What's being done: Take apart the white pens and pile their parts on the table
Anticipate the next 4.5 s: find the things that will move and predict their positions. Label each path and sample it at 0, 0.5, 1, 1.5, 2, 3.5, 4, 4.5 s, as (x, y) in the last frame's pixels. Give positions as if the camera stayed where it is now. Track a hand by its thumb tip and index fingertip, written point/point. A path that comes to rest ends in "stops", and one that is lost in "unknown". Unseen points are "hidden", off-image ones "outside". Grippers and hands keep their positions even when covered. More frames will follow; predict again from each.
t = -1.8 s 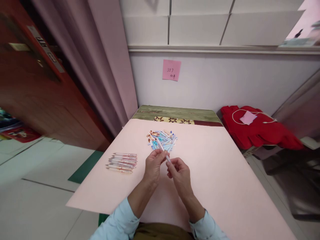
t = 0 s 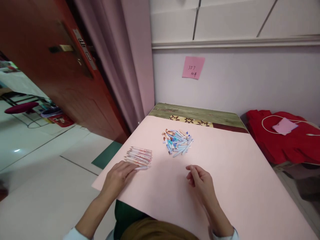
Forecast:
white pen: (135, 169) (158, 164) (132, 169) hidden hidden (132, 162) stops
bunch of white pens: (138, 157) (138, 157) (138, 157) (138, 159) (139, 157) (139, 149) stops
left hand: (137, 170)/(139, 166) (152, 167)/(158, 162) (132, 171)/(136, 167) (139, 169)/(143, 152) (144, 168)/(147, 148) (165, 126)/(166, 125) unknown
right hand: (191, 167)/(186, 170) (170, 168)/(170, 164) (172, 176)/(170, 177) (179, 174)/(178, 175) (190, 169)/(188, 170) (195, 140)/(195, 140) (201, 150)/(198, 153) (196, 142)/(196, 140)

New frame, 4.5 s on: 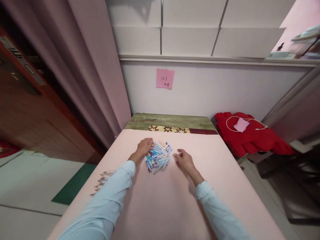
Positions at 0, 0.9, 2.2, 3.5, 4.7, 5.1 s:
left hand: (152, 141)/(153, 140) (179, 177)/(171, 154) (158, 169)/(154, 157) (145, 165)/(149, 162) (143, 169)/(141, 166) (132, 164)/(132, 166)
right hand: (176, 154)/(177, 152) (168, 145)/(165, 141) (175, 172)/(173, 164) (171, 159)/(170, 157) (171, 161)/(170, 159) (172, 161)/(171, 160)

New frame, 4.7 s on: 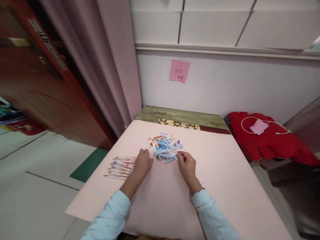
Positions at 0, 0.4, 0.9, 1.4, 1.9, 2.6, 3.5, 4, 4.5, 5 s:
left hand: (151, 158)/(150, 155) (141, 153)/(141, 154) (143, 156)/(142, 157) (159, 148)/(161, 145) (164, 168)/(163, 171) (170, 162)/(157, 145) (169, 157)/(164, 144) (176, 159)/(177, 144) (171, 156)/(172, 147) (171, 161)/(170, 147)
right hand: (179, 154)/(178, 153) (181, 154)/(179, 154) (180, 154)/(179, 154) (181, 153)/(179, 153) (194, 157)/(193, 157) (183, 161)/(182, 159) (183, 141)/(183, 140) (180, 137)/(178, 133) (170, 138)/(168, 135) (167, 130)/(167, 129)

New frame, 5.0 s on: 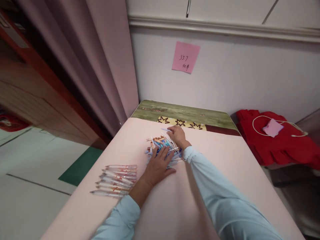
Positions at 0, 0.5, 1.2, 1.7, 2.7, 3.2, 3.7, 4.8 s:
bunch of white pens: (118, 179) (118, 179) (118, 179) (118, 179) (118, 179) (118, 179) (118, 179) (114, 194)
pale blue pen part: (166, 130) (165, 137) hidden hidden hidden hidden hidden hidden
left hand: (175, 171)/(174, 153) (175, 174)/(172, 154) (156, 223)/(163, 209) (158, 185)/(159, 174) (151, 174)/(151, 174) unknown
right hand: (169, 131)/(168, 129) (170, 138)/(169, 138) (203, 165)/(199, 164) (204, 189)/(200, 188) (208, 189)/(202, 187) unknown

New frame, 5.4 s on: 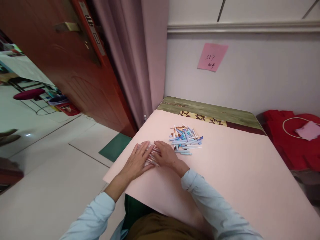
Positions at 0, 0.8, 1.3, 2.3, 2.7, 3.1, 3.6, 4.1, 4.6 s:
bunch of white pens: (147, 156) (154, 152) (149, 153) (151, 150) stops
left hand: (154, 165)/(154, 145) (155, 151)/(156, 139) (138, 137)/(147, 137) (162, 136)/(161, 129) (188, 153)/(189, 150) (188, 153)/(188, 149) (185, 151)/(186, 148) (186, 146)/(186, 143) (180, 145)/(180, 145)
right hand: (154, 153)/(153, 144) (198, 157)/(193, 151) (165, 150)/(165, 143) (229, 159)/(214, 156) (219, 155)/(214, 153) (201, 146)/(199, 142) (201, 148)/(201, 148) (202, 148)/(201, 149) (199, 148)/(198, 148)

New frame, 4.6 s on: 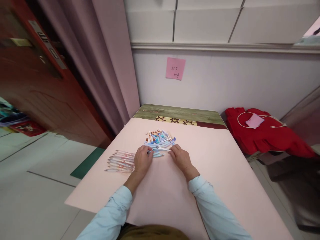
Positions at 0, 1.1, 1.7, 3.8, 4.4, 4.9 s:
pile of blue and white pen parts: (160, 141) (153, 140) (156, 144) stops
left hand: (152, 151)/(152, 152) (163, 154)/(165, 152) (170, 153)/(171, 153) unknown
right hand: (170, 152)/(170, 151) (164, 139)/(163, 135) (177, 145)/(176, 146) unknown

